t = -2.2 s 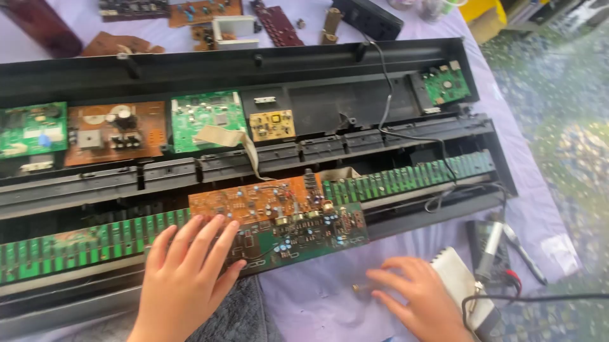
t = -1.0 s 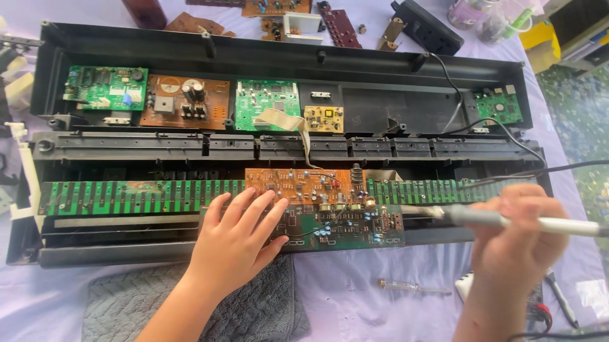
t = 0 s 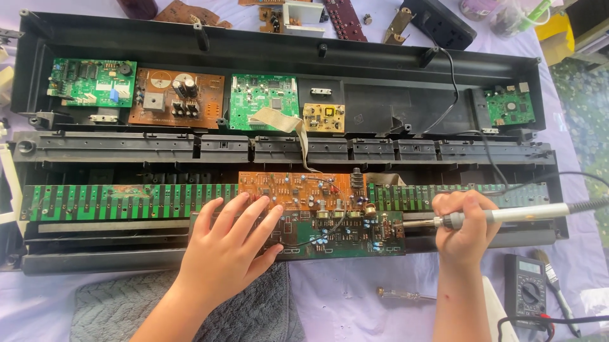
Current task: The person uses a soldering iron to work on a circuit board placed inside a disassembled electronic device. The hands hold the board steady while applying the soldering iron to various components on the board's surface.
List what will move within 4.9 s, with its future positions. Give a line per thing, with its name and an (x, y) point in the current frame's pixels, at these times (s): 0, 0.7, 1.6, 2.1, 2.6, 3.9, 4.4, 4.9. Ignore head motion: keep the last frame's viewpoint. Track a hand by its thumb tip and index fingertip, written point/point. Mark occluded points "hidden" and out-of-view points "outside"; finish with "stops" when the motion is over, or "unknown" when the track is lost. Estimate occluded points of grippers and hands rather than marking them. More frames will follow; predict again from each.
white and grey soldering iron: (485, 217) (484, 231) (473, 213) (475, 213) (477, 211) (475, 245) (487, 243) (488, 239)
right hand: (469, 200)/(455, 216) (457, 213)/(433, 223) (434, 204)/(439, 200) (442, 201)/(442, 204) (441, 198)/(444, 203) (431, 224)/(435, 225) (450, 223)/(454, 223) (452, 219)/(454, 221)

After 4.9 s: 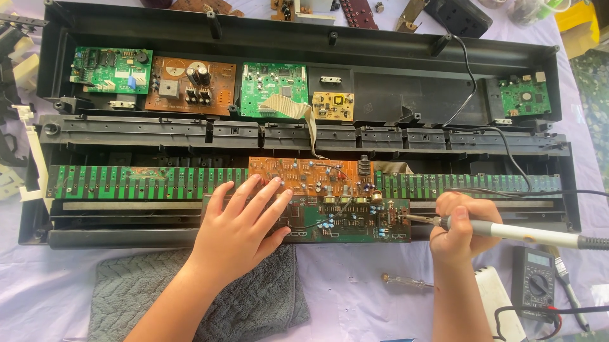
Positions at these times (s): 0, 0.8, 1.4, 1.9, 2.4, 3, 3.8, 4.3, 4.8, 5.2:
white and grey soldering iron: (495, 230) (493, 233) (496, 236) (494, 235) (492, 225) (489, 224) (478, 257) (479, 262) (484, 259) (476, 260)
right hand: (460, 211)/(462, 213) (457, 215)/(459, 216) (461, 217)/(464, 218) (457, 216)/(459, 218) (454, 210)/(454, 213) (452, 208)/(452, 212) (429, 224)/(434, 229) (433, 227)/(437, 231) (439, 225)/(442, 229) (432, 226)/(437, 228)

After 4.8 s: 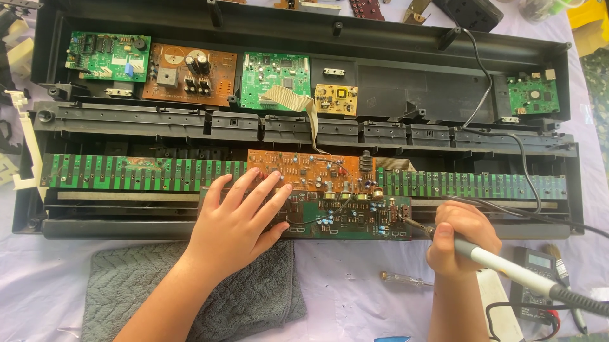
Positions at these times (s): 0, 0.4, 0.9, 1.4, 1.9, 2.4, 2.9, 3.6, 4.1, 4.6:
white and grey soldering iron: (485, 258) (477, 259) (480, 247) (482, 220) (482, 225) (474, 235) (473, 235) (463, 250) (466, 244) (442, 259)
right hand: (440, 223)/(444, 227) (434, 223)/(438, 226) (436, 218)/(437, 221) (449, 205)/(449, 210) (446, 212)/(445, 214) (428, 215)/(429, 218) (428, 219)/(427, 220) (417, 217)/(419, 220) (425, 211)/(428, 213) (410, 214)/(415, 221)

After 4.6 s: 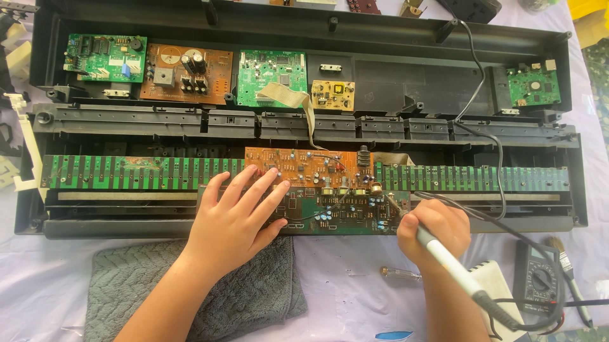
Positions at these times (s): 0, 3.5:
white and grey soldering iron: (441, 254) (458, 205)
left hand: (284, 216)/(285, 180) (351, 282)/(355, 282)
right hand: (407, 209)/(413, 216) (421, 190)/(420, 191)

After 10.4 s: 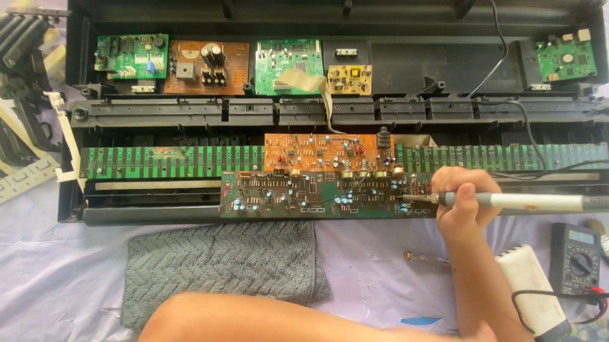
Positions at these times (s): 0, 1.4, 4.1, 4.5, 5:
white and grey soldering iron: (495, 200) (488, 199) (491, 192) stops
left hand: (456, 323)/(479, 312) (364, 287)/(377, 250) (304, 327)/(293, 322) (294, 314)/(270, 317) (310, 323)/(300, 320)

